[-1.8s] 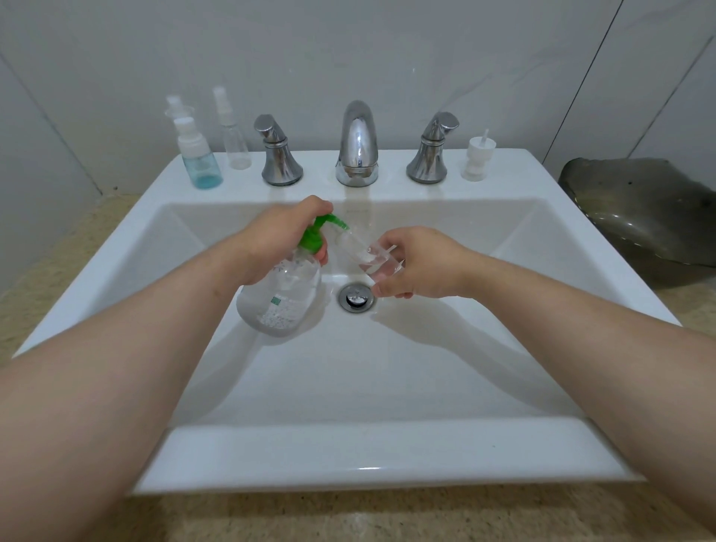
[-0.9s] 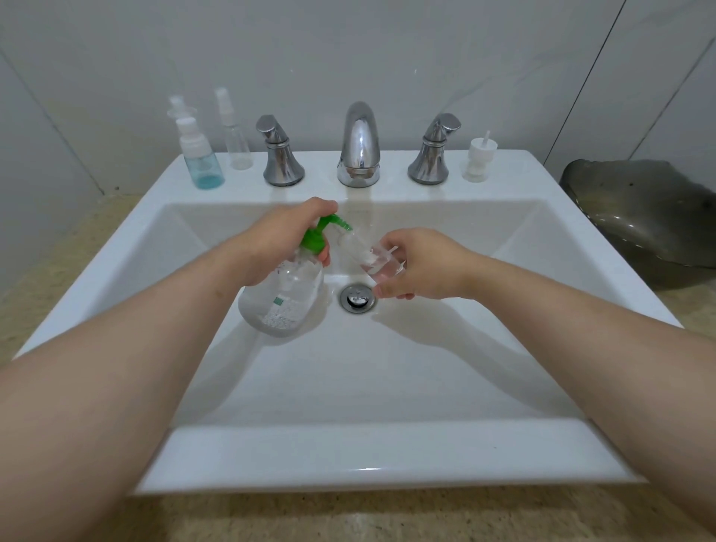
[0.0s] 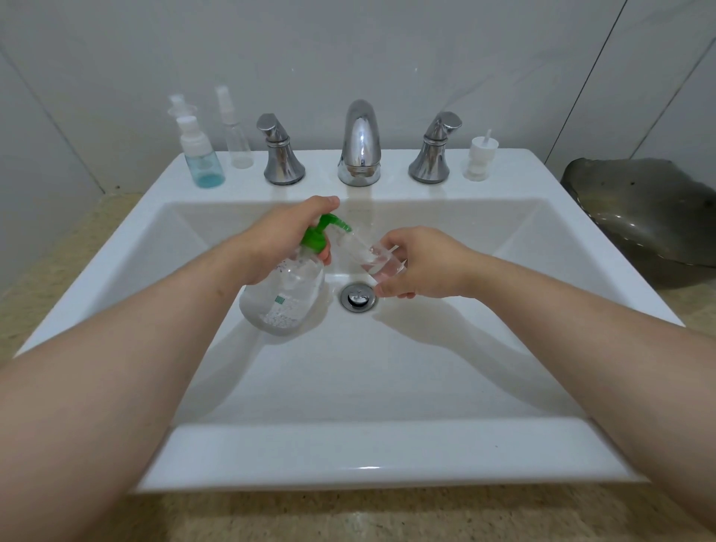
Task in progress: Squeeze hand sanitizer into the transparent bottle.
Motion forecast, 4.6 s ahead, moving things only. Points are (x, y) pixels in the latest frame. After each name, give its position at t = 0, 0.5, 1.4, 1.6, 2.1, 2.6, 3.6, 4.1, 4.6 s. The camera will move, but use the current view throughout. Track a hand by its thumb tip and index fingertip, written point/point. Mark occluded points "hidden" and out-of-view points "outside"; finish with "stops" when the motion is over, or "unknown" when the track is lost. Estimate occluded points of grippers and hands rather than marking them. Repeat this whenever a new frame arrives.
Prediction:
left hand: (336, 200)/(329, 251) (327, 215)/(322, 257) (328, 214)/(323, 258) (328, 212)/(324, 256) (335, 206)/(326, 254) (330, 211)/(324, 254) (328, 213)/(323, 257) (337, 200)/(331, 250) (335, 206)/(326, 257)

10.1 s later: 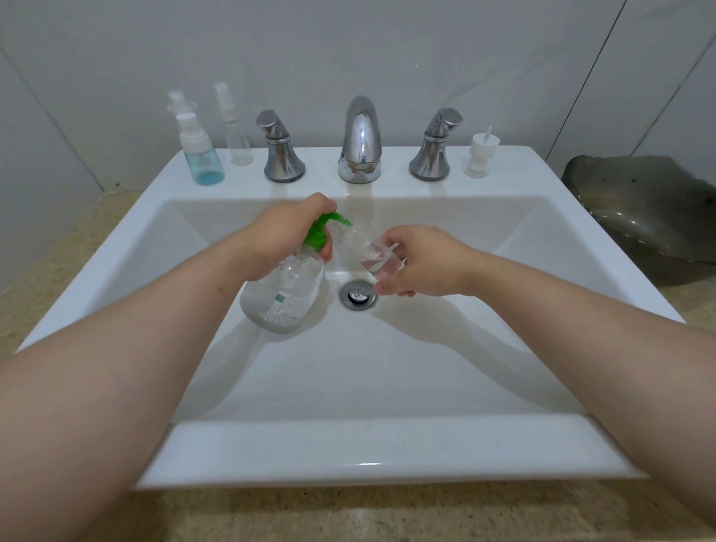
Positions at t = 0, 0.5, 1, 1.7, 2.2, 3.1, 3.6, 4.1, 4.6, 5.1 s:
left hand: (330, 206)/(325, 255) (336, 203)/(327, 250) (332, 205)/(323, 254) (342, 197)/(330, 252) (331, 206)/(324, 256) (339, 201)/(327, 253) (327, 210)/(321, 256) (339, 200)/(327, 253) (329, 207)/(323, 255) (335, 206)/(328, 251)

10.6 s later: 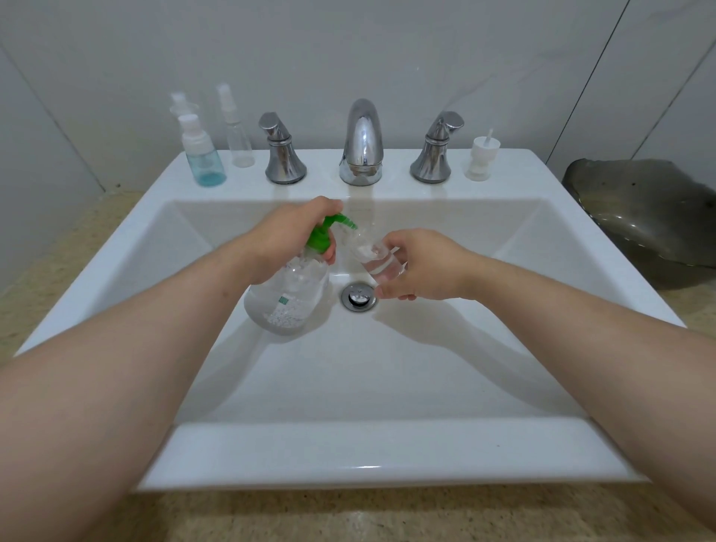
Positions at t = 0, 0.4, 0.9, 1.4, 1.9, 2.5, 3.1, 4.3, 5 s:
right hand: (376, 291)/(377, 267) (376, 292)/(376, 267) (377, 292)/(376, 267) (376, 291)/(376, 266) (376, 292)/(375, 267) (375, 290)/(374, 265) (375, 291)/(373, 267) (388, 254)/(373, 266) (385, 265)/(364, 261)

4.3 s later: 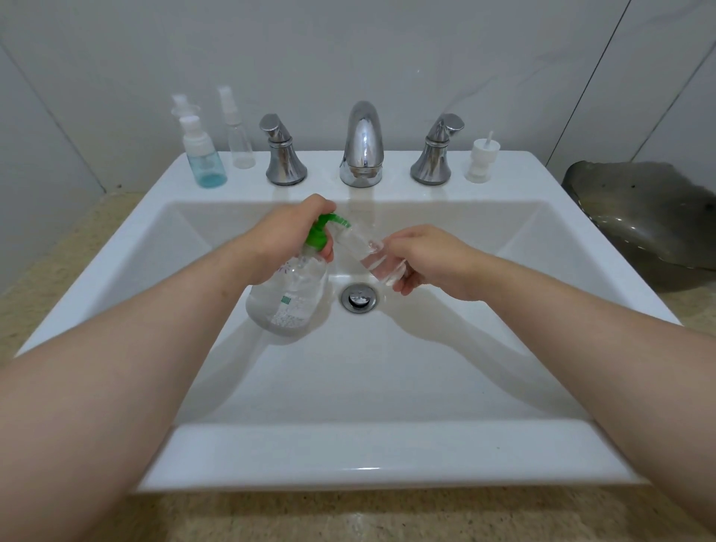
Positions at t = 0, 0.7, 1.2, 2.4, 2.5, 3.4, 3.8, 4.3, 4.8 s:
left hand: (329, 208)/(325, 253) (327, 210)/(322, 255) (332, 205)/(324, 256) (340, 203)/(326, 258) (344, 197)/(329, 258) (334, 209)/(325, 259) (337, 204)/(326, 258) (333, 212)/(327, 258) (337, 204)/(327, 259)
right hand: (389, 255)/(374, 267) (385, 266)/(364, 263) (386, 261)/(365, 261) (386, 267)/(370, 262) stops

